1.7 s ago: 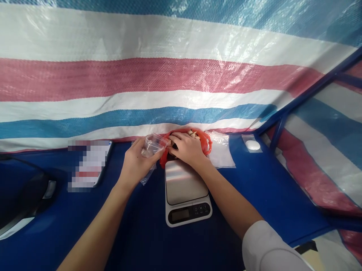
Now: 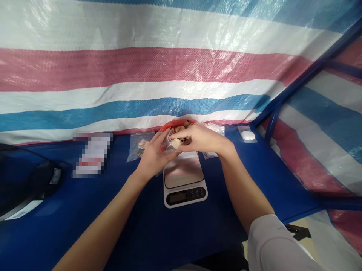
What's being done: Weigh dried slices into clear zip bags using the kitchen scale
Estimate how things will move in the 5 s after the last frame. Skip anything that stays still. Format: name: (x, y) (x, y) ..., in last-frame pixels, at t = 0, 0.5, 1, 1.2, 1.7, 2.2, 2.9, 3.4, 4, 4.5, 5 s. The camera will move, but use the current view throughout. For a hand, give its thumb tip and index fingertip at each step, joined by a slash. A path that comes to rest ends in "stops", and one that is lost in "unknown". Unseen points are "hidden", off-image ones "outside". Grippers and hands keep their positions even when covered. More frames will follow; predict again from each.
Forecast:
clear zip bag: (169, 148) (166, 148) (165, 148) (164, 147) (158, 145) (159, 146) (160, 146) (160, 145) (165, 147) (162, 145) (159, 144)
bunch of pale dried slices: (177, 142) (173, 143) (168, 143) (168, 142) hidden hidden hidden hidden hidden hidden hidden
dark-edged dried slice: hidden hidden hidden hidden hidden hidden hidden (182, 130) (168, 142) hidden hidden
left hand: (179, 151)/(172, 129) (181, 150)/(173, 129) (181, 149)/(172, 128) (180, 148)/(171, 128) (172, 142)/(166, 131) (172, 143)/(164, 129) (173, 143)/(166, 129) (172, 143)/(165, 129) (179, 149)/(173, 128) (176, 146)/(168, 127) (172, 143)/(163, 127)

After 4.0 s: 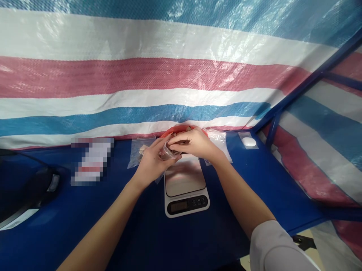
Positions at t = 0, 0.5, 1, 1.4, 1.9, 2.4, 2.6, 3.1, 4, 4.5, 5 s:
clear zip bag: (168, 154) (165, 151) (162, 151) (162, 151) (162, 151) (166, 152) (169, 153) (169, 153) (174, 154) (187, 165) (187, 165)
dark-edged dried slice: hidden hidden hidden hidden hidden (182, 140) (179, 141) (172, 149) hidden hidden hidden
left hand: (182, 156)/(176, 135) (179, 153)/(171, 133) (175, 150)/(166, 133) (176, 151)/(167, 133) (176, 151)/(167, 133) (179, 154)/(171, 134) (181, 157)/(175, 136) (182, 157)/(178, 140) (184, 161)/(172, 132) (182, 175)/(177, 155) (174, 176)/(172, 160)
right hand: (172, 146)/(169, 150) (185, 136)/(181, 135) unknown

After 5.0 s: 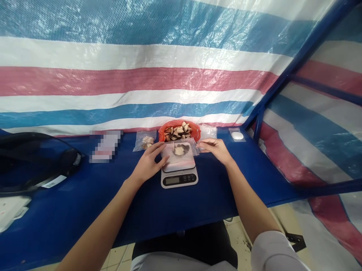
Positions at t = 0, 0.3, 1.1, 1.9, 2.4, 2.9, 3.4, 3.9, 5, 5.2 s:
left hand: (168, 156)/(167, 146) (157, 160)/(158, 151) (156, 165)/(156, 154) (157, 165)/(157, 154) (157, 165)/(157, 154) (162, 156)/(164, 148) (171, 157)/(173, 149) (176, 155)/(174, 142) (172, 131)/(170, 134) (174, 133)/(171, 137)
right hand: (199, 145)/(198, 144) (206, 148)/(203, 146) unknown

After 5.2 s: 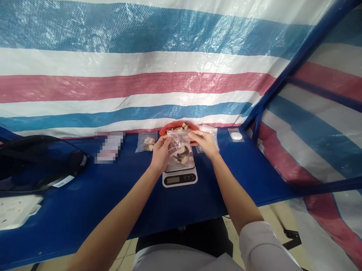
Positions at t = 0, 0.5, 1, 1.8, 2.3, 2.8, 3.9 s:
clear zip bag: (180, 149) (180, 151) (180, 152) (180, 155) (181, 156) stops
left hand: (174, 135)/(171, 139) (174, 134)/(173, 138) (171, 138)/(170, 141) (169, 141)/(169, 143) (170, 142)/(170, 144) (173, 141)/(172, 143) (175, 142)/(174, 143)
right hand: (188, 133)/(186, 131) (188, 135)/(186, 136) (188, 137)/(187, 140) (188, 139)/(188, 141) stops

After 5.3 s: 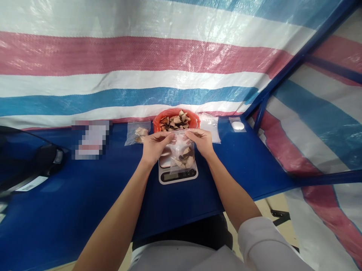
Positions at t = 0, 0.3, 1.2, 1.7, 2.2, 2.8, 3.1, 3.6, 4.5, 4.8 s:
left hand: (175, 135)/(173, 135) (174, 136)/(172, 137) (178, 137)/(177, 136) (178, 137)/(176, 137) (179, 134)/(177, 135) (182, 136)/(177, 135) (183, 136)/(178, 136) (179, 135)/(178, 137) (178, 134)/(178, 136) (175, 132)/(176, 136)

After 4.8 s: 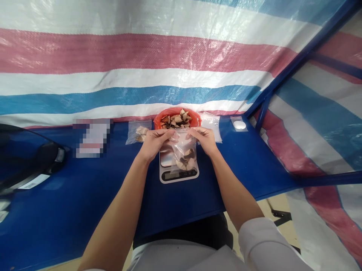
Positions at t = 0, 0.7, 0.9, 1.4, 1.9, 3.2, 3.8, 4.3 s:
clear zip bag: (183, 151) (182, 150) (183, 148) (166, 144) (129, 133) (117, 129) (118, 128) (119, 133)
left hand: (176, 131)/(176, 135) (176, 132)/(176, 135) (174, 130)/(174, 134) (154, 129)/(155, 128) (120, 131)/(121, 123) (125, 136)/(129, 132) (130, 135)/(133, 130) (147, 146)/(149, 139)
right hand: (188, 130)/(187, 135) (190, 130)/(189, 134) (191, 128)/(189, 131) (169, 131)/(169, 125) (135, 119)/(132, 116) (139, 137)/(136, 138) (140, 140)/(137, 138) (179, 145)/(176, 141)

